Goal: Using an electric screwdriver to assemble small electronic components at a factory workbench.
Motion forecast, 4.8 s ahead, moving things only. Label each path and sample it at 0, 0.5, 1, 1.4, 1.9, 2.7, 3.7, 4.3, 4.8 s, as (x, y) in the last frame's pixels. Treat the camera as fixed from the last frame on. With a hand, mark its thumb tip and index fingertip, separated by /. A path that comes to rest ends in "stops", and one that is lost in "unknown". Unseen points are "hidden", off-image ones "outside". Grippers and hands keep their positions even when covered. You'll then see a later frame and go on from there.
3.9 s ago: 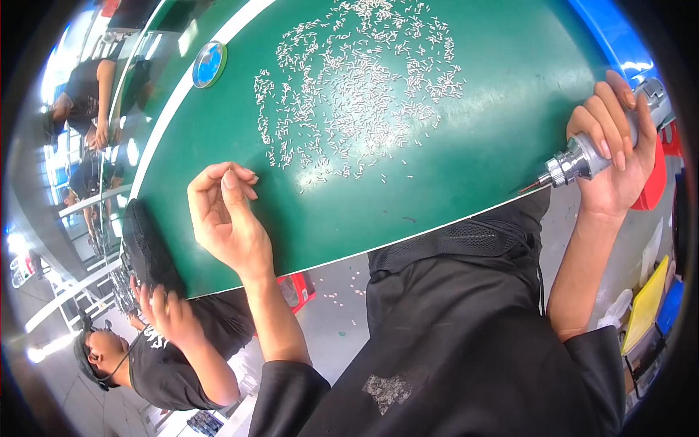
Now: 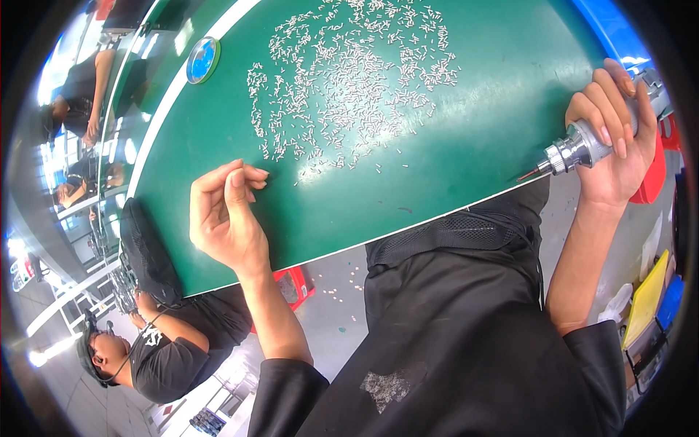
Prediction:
grey electric screwdriver: hidden (606, 129) (610, 211) (605, 203) (603, 198) (617, 165) (602, 129) (616, 150) (613, 173)
small black module with battery: hidden hidden hidden hidden hidden outside outside (603, 81) (606, 97)
tiny silver screw: hidden hidden (439, 243) (467, 254) (470, 240) hidden (502, 193) (535, 224) (543, 237)
left hand: (232, 169)/(236, 164) (240, 177)/(239, 184) (408, 237)/(433, 250) (447, 238)/(461, 253) (459, 223)/(459, 239) (507, 216)/(480, 223) outside (505, 119)/(558, 99) (538, 132)/(565, 100)

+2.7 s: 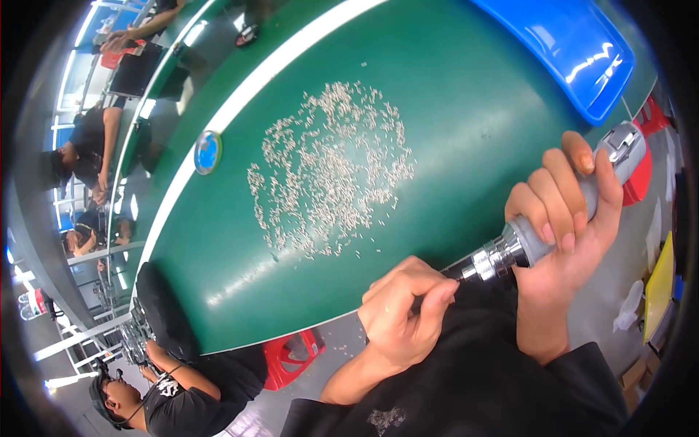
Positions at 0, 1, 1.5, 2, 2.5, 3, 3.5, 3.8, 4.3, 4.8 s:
grey electric screwdriver: (557, 216) (552, 175) (566, 193) (568, 213) (566, 216) (565, 221) (625, 167) (614, 143) (601, 144) (620, 130)
small black module with battery: (247, 36) (227, 51) (531, 146) (537, 156) (535, 164) (532, 180) (521, 192) (523, 192) (522, 199) (530, 204)
tiny silver screw: hidden (450, 262) (472, 287) (485, 293) hidden hidden hidden hidden hidden hidden
left hand: (452, 282)/(438, 286) (237, 61)/(225, 52) (460, 191)/(506, 161) (491, 195)/(515, 157) (492, 181)/(510, 150) (497, 210)/(521, 173) (485, 210)/(513, 174) (491, 204)/(514, 175) (489, 213)/(515, 180) (492, 226)/(504, 194)
right hand: (603, 150)/(590, 170) (557, 152)/(547, 164) (562, 185)/(550, 202) (546, 219)/(539, 224) (534, 229)/(530, 230) (521, 234)/(520, 232) unknown

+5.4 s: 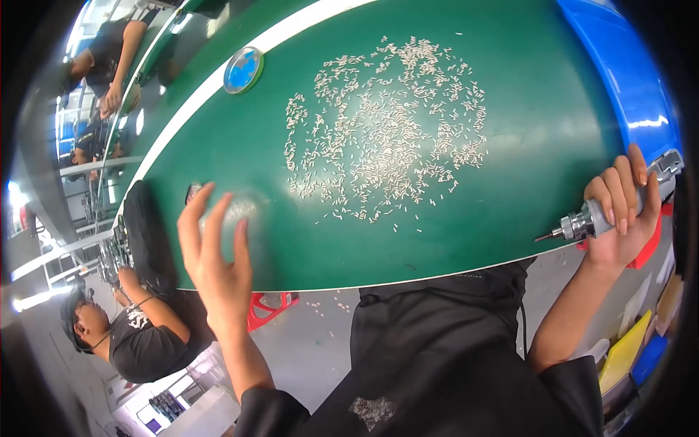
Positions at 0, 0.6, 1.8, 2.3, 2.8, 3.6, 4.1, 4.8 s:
grey electric screwdriver: (623, 202) (618, 211) (602, 270) (599, 268) (601, 266) (643, 238) (647, 221) (643, 258)
small black module with battery: hidden hidden hidden hidden hidden outside outside (599, 187)
tiny silver screw: hidden hidden (484, 296) (486, 290) (503, 282) (573, 285) (593, 285) (596, 327)
left hand: (229, 222)/(219, 190) (280, 180)/(285, 169) (482, 291)/(485, 286) (476, 289)/(483, 280) (480, 279)/(504, 275) outside outside (549, 187)/(601, 182)
right hand: (651, 168)/(643, 182) (653, 176)/(644, 190) (674, 228)/(662, 241) (670, 225)/(658, 237) (666, 223)/(654, 234) (652, 217)/(643, 225) (645, 207)/(634, 215) (642, 237)/(634, 250)

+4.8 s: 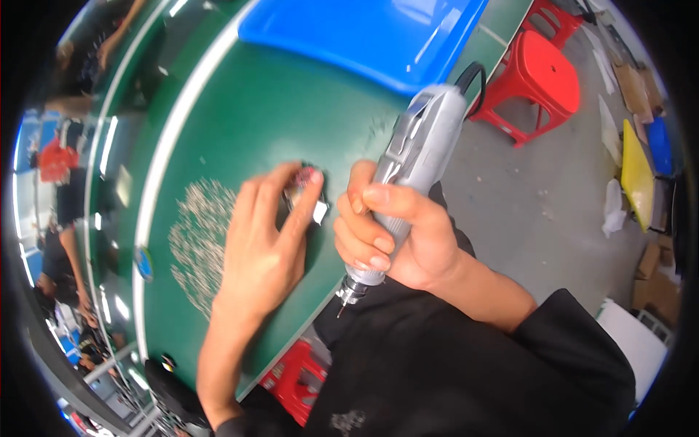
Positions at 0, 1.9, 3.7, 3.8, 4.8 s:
grey electric screwdriver: (402, 191) (440, 171) (356, 201) (371, 196) (391, 167)
small black module with battery: (309, 191) (362, 238) (340, 246) (335, 250) (166, 348)
tiny silver screw: (337, 317) (366, 234) hidden hidden hidden
left hand: (293, 222)/(318, 179) (340, 257)/(339, 226) (347, 281)/(342, 250) (338, 288)/(332, 257) (192, 304)/(188, 293)
right hand: (374, 182)/(367, 207) (488, 82)/(466, 113) (362, 161)/(367, 166) (375, 136)/(376, 149) (389, 89)/(387, 115)

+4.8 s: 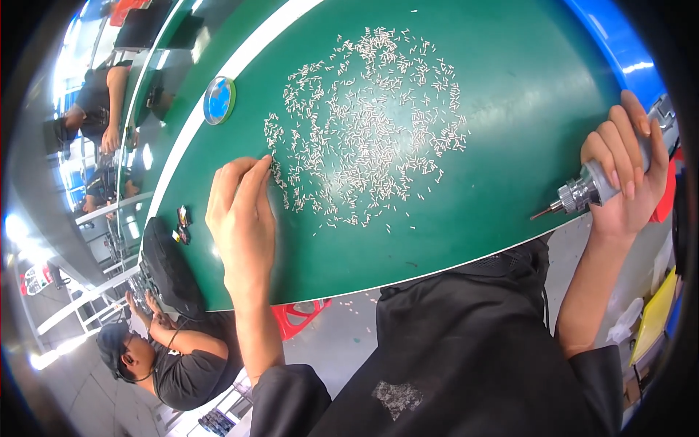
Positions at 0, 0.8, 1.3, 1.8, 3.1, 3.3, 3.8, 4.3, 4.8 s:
grey electric screwdriver: (617, 169) (615, 169) (603, 194) (584, 246) (591, 233) (585, 225) (603, 189) (603, 178) (608, 171)
tiny silver screw: hidden hidden (439, 251) (449, 288) (477, 262) (482, 256) (482, 246) stops
left hand: (261, 175)/(264, 159) (270, 222)/(269, 221) (428, 249)/(425, 245) (439, 275)/(454, 271) (472, 254)/(473, 258) (475, 250)/(473, 254) (295, 200)/(267, 201) (254, 8)/(243, 3) outside
right hand: (650, 118)/(645, 135) (651, 124)/(644, 133) (657, 146)/(648, 158) unknown

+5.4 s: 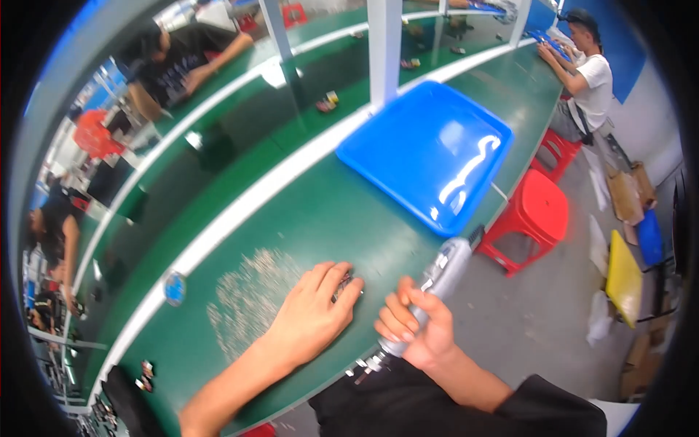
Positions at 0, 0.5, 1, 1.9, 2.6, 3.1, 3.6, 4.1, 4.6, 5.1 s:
grey electric screwdriver: (424, 300) (427, 315) (421, 318) (430, 318) (423, 326) (424, 327) (454, 290) (415, 294) (391, 308) (399, 307)
small black module with battery: (347, 284) (373, 299) (375, 309) (378, 323) (384, 315) (381, 321) (373, 330) stops
tiny silver screw: (350, 374) (363, 390) (361, 383) (373, 384) (365, 385) (367, 380) hidden hidden hidden hidden
left hand: (343, 299)/(353, 273) (362, 310)/(372, 294) (362, 325)/(376, 305) (361, 336)/(386, 323) (367, 322)/(374, 306) (363, 333)/(371, 314) (347, 350)/(365, 323) (353, 345)/(366, 320) stops
right hand: (419, 289)/(412, 304) (432, 297)/(421, 313) (424, 302)/(412, 318) (433, 300)/(422, 314) (400, 325)/(398, 332) (403, 324)/(397, 332) (485, 243)/(460, 269) (424, 250)/(407, 284) (393, 288)/(393, 308) (403, 296)/(404, 316)

